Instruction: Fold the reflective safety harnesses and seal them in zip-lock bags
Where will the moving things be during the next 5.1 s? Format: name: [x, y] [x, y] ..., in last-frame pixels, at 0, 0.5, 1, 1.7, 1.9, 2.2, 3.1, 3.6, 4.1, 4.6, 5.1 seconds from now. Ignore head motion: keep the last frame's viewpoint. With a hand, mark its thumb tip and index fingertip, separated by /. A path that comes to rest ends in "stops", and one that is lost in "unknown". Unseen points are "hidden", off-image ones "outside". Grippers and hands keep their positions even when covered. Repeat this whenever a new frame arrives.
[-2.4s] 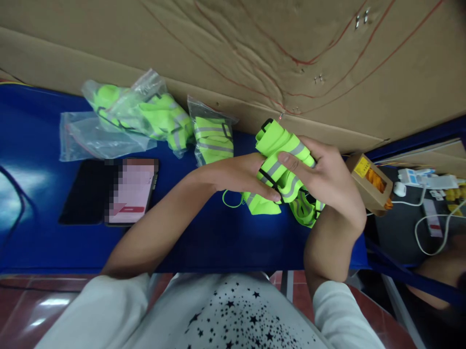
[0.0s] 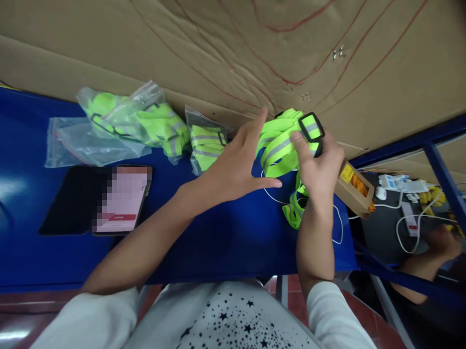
neon green reflective harness: [289, 142] [277, 136] [258, 144] [272, 156] [267, 190] [260, 198] [263, 206] [268, 212] [270, 208] [269, 211] [265, 220]
clear zip-lock bag: [98, 142] [98, 142] [98, 142] [98, 142] [98, 142] [101, 142] [212, 211] [212, 211] [212, 210] [217, 205] [214, 206]
left hand: [284, 187]/[276, 116] [287, 168]/[268, 117] [243, 122]/[257, 120] [155, 118]/[146, 99] [100, 152]/[78, 156] [116, 151]/[74, 146] [241, 244]/[253, 206] [241, 242]/[247, 193] [241, 223]/[250, 196] [237, 209]/[249, 192] [238, 207]/[240, 207]
right hand: [294, 134]/[298, 130] [280, 137]/[285, 122] [272, 136]/[269, 122] [267, 160]/[275, 160] [264, 187]/[267, 186] [259, 196]/[259, 193] [264, 199]/[263, 201] [270, 202]/[274, 208] [272, 197]/[275, 203] [269, 203]/[273, 208] [271, 212]/[268, 207]

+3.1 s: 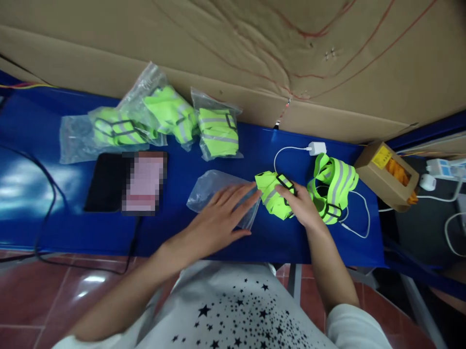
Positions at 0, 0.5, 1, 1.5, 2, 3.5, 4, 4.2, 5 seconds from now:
neon green reflective harness: [275, 194] [281, 200] [283, 196] [281, 199] [277, 208] [254, 214] [248, 216] [250, 220] [275, 205]
left hand: [251, 231]/[263, 193] [251, 228]/[258, 180] [251, 209]/[261, 183] [246, 195]/[259, 178] [248, 193]/[251, 194] [242, 187]/[244, 190] [244, 192]/[246, 196] [235, 181]/[237, 184] [252, 212]/[259, 186]
right hand: [276, 186]/[276, 188] [282, 189]/[287, 196] [285, 185]/[288, 190] [282, 190]/[287, 196] [283, 199]/[280, 195] [261, 225]/[251, 202] [256, 226]/[246, 202] [256, 228]/[247, 211] [274, 199]/[273, 193]

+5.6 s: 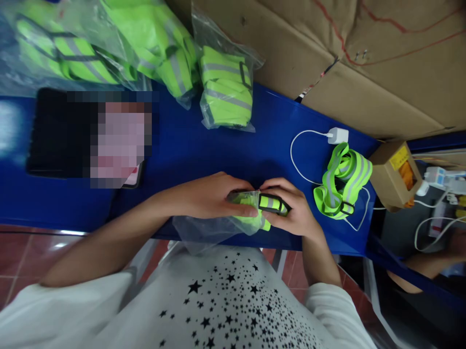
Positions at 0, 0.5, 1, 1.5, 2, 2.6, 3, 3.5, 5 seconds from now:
neon green reflective harness: [257, 208] [257, 206] [253, 187] [243, 203] [241, 204] [228, 218] [253, 209] [246, 210] [237, 207]
clear zip-lock bag: [218, 222] [224, 218] [230, 206] [232, 202] [234, 202] [227, 212] [253, 205] [244, 205] [237, 201]
left hand: [258, 211]/[256, 196] [264, 214]/[256, 206] [265, 186]/[263, 180] [265, 182]/[265, 174] [265, 178]/[263, 171] [264, 183]/[263, 173] [259, 181]/[271, 168] [263, 182]/[271, 179] [259, 181]/[260, 162]
right hand: [262, 217]/[259, 197] [263, 195]/[263, 191] [277, 186]/[278, 171] [280, 204]/[278, 186] [276, 195]/[276, 180] [269, 195]/[248, 180] [276, 181]/[273, 180] [271, 184]/[276, 170] [277, 193]/[278, 193]

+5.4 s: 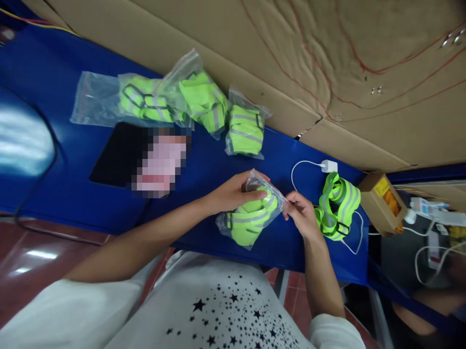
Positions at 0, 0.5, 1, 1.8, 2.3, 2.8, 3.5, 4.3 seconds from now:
neon green reflective harness: [250, 217] [256, 210] [255, 211] [243, 234] [231, 240] [223, 243] [232, 239] [226, 248]
clear zip-lock bag: [250, 212] [257, 205] [254, 207] [241, 230] [230, 236] [222, 240] [231, 235] [225, 245]
left hand: [270, 195]/[269, 184] [270, 199]/[271, 188] [271, 197]/[270, 188] [271, 205]/[267, 199] [257, 195]/[254, 194] [249, 193]/[248, 193] [246, 188]/[243, 193] [247, 199]/[243, 194]
right hand: [283, 202]/[284, 207] [282, 204]/[283, 209] [277, 204]/[280, 210] [271, 202]/[272, 208] [258, 197]/[259, 200] [254, 202]/[257, 200] [254, 200]/[254, 200] [248, 200]/[248, 200]

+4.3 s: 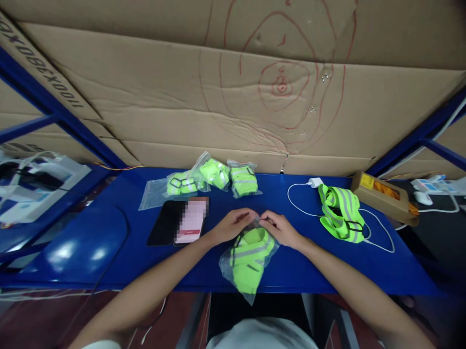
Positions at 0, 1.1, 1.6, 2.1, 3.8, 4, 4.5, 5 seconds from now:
neon green reflective harness: [251, 258] [259, 222] [257, 221] [265, 200] [275, 181] stops
neon green reflective harness: [341, 213] [341, 213] [341, 213] [341, 213] [319, 198] [278, 212] [248, 226] [244, 216]
clear zip-lock bag: [250, 256] [260, 220] [258, 219] [265, 199] [274, 180] stops
left hand: [257, 219]/[255, 220] [239, 220]/[234, 193] [253, 225]/[249, 203] [250, 235]/[260, 219] [245, 219]/[249, 205] [247, 223]/[246, 197] [237, 204]/[237, 197] [231, 196]/[234, 193]
right hand: [259, 222]/[260, 226] [279, 203]/[278, 206] [283, 210]/[285, 205] [271, 212]/[275, 197] [318, 176]/[310, 168] [274, 202]/[273, 192] [274, 216]/[276, 188] [246, 241]/[258, 196]

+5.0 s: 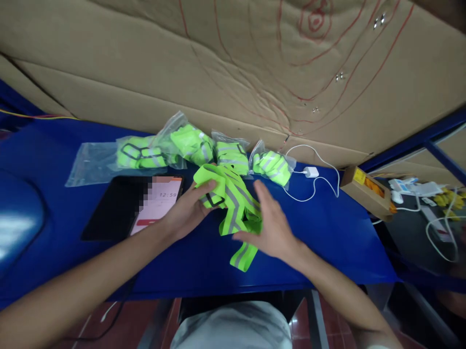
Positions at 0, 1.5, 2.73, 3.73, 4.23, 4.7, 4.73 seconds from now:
neon green reflective harness: [233, 207] [261, 205] [273, 226] [273, 235] [252, 191] [270, 211] [270, 212]
left hand: [217, 181]/[221, 176] [227, 189]/[233, 192] [241, 228]/[239, 207] [100, 145]/[137, 145] unknown
right hand: [233, 239]/[254, 184] [247, 211]/[256, 186] [253, 224]/[238, 203] [438, 200]/[427, 192] [445, 229]/[422, 234] unknown

